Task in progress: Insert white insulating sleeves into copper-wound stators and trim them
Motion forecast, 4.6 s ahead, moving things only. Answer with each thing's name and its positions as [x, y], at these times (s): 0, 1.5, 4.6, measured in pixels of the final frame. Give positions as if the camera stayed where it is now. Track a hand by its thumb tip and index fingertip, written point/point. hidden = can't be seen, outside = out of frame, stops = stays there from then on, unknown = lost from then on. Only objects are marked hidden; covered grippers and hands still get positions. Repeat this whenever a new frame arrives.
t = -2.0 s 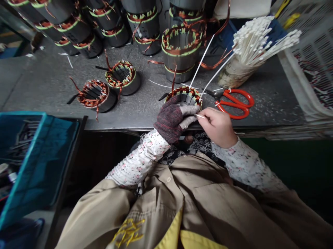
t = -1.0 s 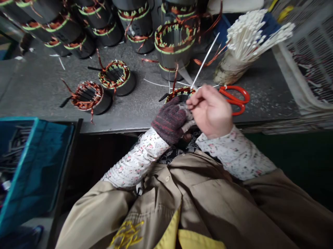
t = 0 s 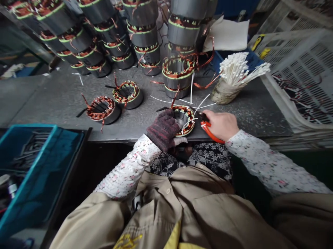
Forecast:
red-handled scissors: [208, 127] [216, 117] [221, 117]
copper-wound stator: [181, 121] [117, 83] hidden
copper-wound stator: [178, 72] [178, 72] [178, 117]
left hand: [187, 141]/[179, 129] [135, 92]/[124, 89] [182, 127]/[181, 122]
right hand: [204, 122]/[203, 113] [213, 121]/[212, 113] [201, 110]/[201, 111]

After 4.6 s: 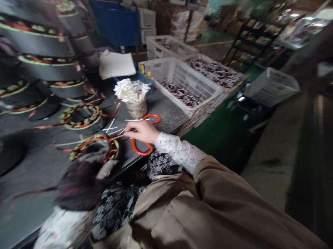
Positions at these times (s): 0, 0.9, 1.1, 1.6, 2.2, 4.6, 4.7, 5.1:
copper-wound stator: [96, 156] [97, 153] [101, 151] [101, 153] [101, 154] [96, 152] [95, 154] [91, 154]
white insulating sleeve: hidden [142, 97] [145, 95] [127, 139] [118, 157] [109, 150] [115, 141] [90, 139]
left hand: [111, 161]/[109, 156] [117, 158]/[115, 150] [118, 159]/[116, 149] [123, 158]/[104, 144] [120, 157]/[98, 142] [110, 161]/[105, 157] [114, 159]/[107, 159] [118, 164]/[116, 154]
right hand: [122, 134]/[124, 134] [140, 98]/[143, 99] [143, 91]/[146, 94] [142, 161]/[137, 165] [133, 159]/[130, 163] [107, 153]/[124, 161] [111, 143]/[129, 151] [86, 149]/[90, 148]

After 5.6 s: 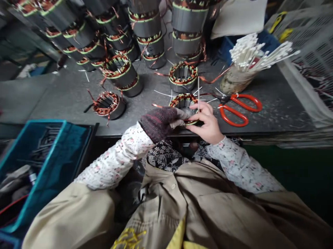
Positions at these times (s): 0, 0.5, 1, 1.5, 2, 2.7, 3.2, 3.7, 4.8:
white insulating sleeve: [199, 95] [197, 91] [194, 89] [191, 86] hidden hidden hidden hidden hidden
white insulating sleeve: hidden hidden [269, 69] [205, 121] [197, 114] [195, 115] [200, 114] [203, 116] [201, 91]
left hand: [180, 120]/[183, 117] [181, 126]/[186, 120] [194, 125]/[188, 120] [193, 121]/[188, 102] [190, 114]/[192, 103] [194, 119]/[196, 112] [195, 121]/[194, 116] unknown
right hand: [186, 124]/[188, 122] [239, 84]/[243, 87] [258, 73]/[257, 72] [217, 133]/[214, 138] [195, 114]/[195, 120] [193, 117]/[201, 124] [209, 112]/[209, 127] [214, 101]/[220, 119] [226, 96]/[230, 98]

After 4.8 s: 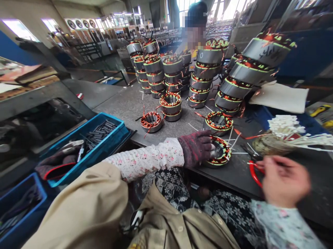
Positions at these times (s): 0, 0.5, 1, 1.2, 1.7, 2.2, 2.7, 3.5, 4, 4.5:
copper-wound stator: [216, 152] [210, 149] [209, 149] [210, 146] stops
white insulating sleeve: [235, 142] [231, 134] [230, 133] [228, 131] [231, 130] [231, 131] [229, 130] [232, 131] stops
white insulating sleeve: hidden hidden [249, 163] [234, 179] [226, 160] [228, 159] [224, 158] [220, 161] [230, 166] [228, 164]
left hand: [208, 161]/[210, 158] [218, 166]/[213, 159] [219, 167]/[214, 158] [216, 164]/[214, 156] [217, 163]/[220, 143] [216, 160]/[218, 141] [216, 159]/[215, 140] [220, 160]/[223, 156] [219, 158]/[220, 155] [222, 161]/[223, 157]

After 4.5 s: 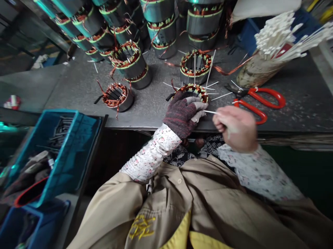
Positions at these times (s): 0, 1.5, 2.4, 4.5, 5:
red-handled scissors: [253, 101] [242, 114] [241, 112] [242, 105] [242, 106]
copper-wound stator: [191, 100] [191, 103] [192, 101] [113, 36] [113, 36]
copper-wound stator: [195, 66] [195, 66] [195, 66] [196, 61] [171, 57]
white insulating sleeve: [210, 112] [213, 102] [211, 102] hidden hidden
left hand: [205, 111]/[206, 107] [199, 122]/[191, 113] [198, 123]/[195, 106] [209, 60]/[199, 67] [161, 39]/[175, 46]
right hand: [213, 111]/[212, 123] [232, 112]/[229, 97] [225, 118]/[220, 104] [235, 108]/[232, 104] [181, 126]/[175, 119]

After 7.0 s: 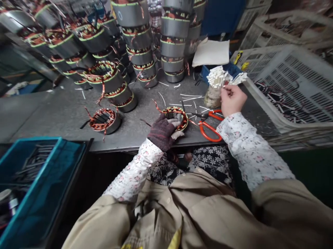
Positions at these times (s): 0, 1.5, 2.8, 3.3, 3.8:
white insulating sleeve: [227, 84] [186, 130] [186, 132] [187, 107] [190, 109]
left hand: [184, 132]/[183, 124] [180, 128]/[178, 113] [182, 131]/[177, 112] [187, 136]/[180, 114] [173, 133]/[173, 132]
right hand: [220, 87]/[220, 88] [188, 131]/[187, 135] [196, 131]/[199, 142] [180, 121]/[182, 125] [180, 136]/[182, 137]

